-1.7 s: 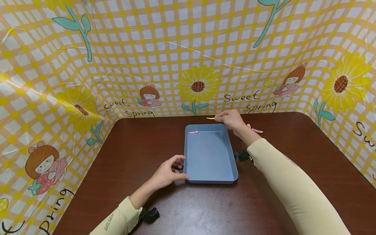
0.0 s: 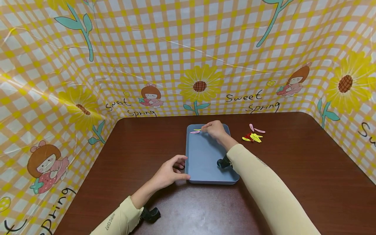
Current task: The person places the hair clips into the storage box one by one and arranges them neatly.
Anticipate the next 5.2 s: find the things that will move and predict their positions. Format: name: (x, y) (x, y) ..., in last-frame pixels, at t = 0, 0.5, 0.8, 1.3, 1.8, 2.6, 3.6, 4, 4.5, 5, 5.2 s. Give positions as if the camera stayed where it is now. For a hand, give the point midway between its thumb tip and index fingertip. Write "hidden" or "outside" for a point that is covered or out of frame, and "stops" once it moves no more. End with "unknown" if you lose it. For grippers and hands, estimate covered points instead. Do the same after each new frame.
right hand: (212, 129) (210, 132) (209, 133) (209, 135) (209, 135) (211, 136) (210, 136) (211, 135) (213, 131) (217, 126) (219, 125)

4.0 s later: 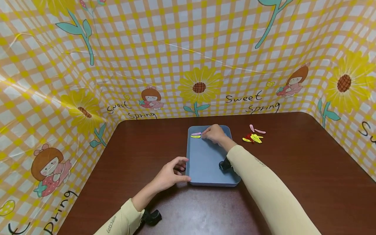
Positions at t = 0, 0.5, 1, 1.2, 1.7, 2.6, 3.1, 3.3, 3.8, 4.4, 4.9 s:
right hand: (212, 136) (213, 132) (217, 127) (219, 126) (226, 122) (243, 117) (252, 116) (255, 116) (262, 118) (269, 123) (271, 128)

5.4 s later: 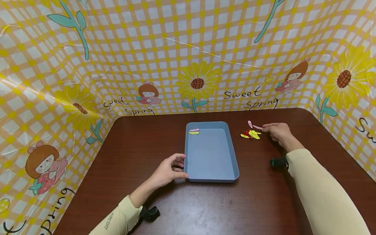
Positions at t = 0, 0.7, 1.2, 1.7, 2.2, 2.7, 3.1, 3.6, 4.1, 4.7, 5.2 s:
pink hair clip: (258, 128) (257, 128) (258, 128) (258, 127) (258, 127) (258, 127) (257, 126) (256, 123) (250, 120) (242, 118) (235, 116)
right hand: (270, 128) (270, 129) (269, 129) (270, 129) (270, 129) (270, 129) (270, 128) (269, 125) (263, 121) (255, 119) (248, 117)

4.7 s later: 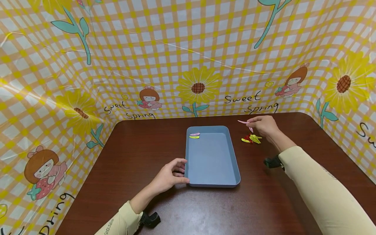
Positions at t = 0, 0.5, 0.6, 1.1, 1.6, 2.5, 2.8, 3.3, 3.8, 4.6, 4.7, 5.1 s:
pink hair clip: (243, 122) (236, 121) (234, 121) (225, 121) (215, 123) (201, 129) (198, 134) (197, 139) stops
right hand: (256, 123) (249, 122) (247, 121) (239, 121) (229, 123) (215, 130) (212, 133) (210, 138) stops

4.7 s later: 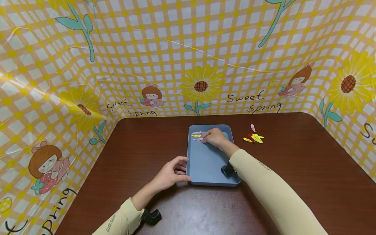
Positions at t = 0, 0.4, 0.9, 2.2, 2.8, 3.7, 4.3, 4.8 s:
right hand: (212, 139) (211, 139) (210, 139) (210, 139) (210, 139) (214, 133) (222, 125) (235, 119)

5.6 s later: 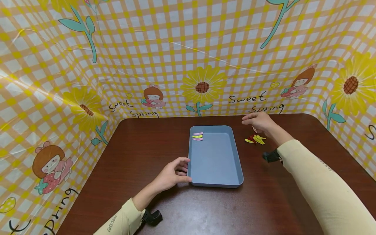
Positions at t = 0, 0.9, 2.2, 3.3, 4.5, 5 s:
right hand: (251, 121) (261, 126) (259, 127) (263, 129) stops

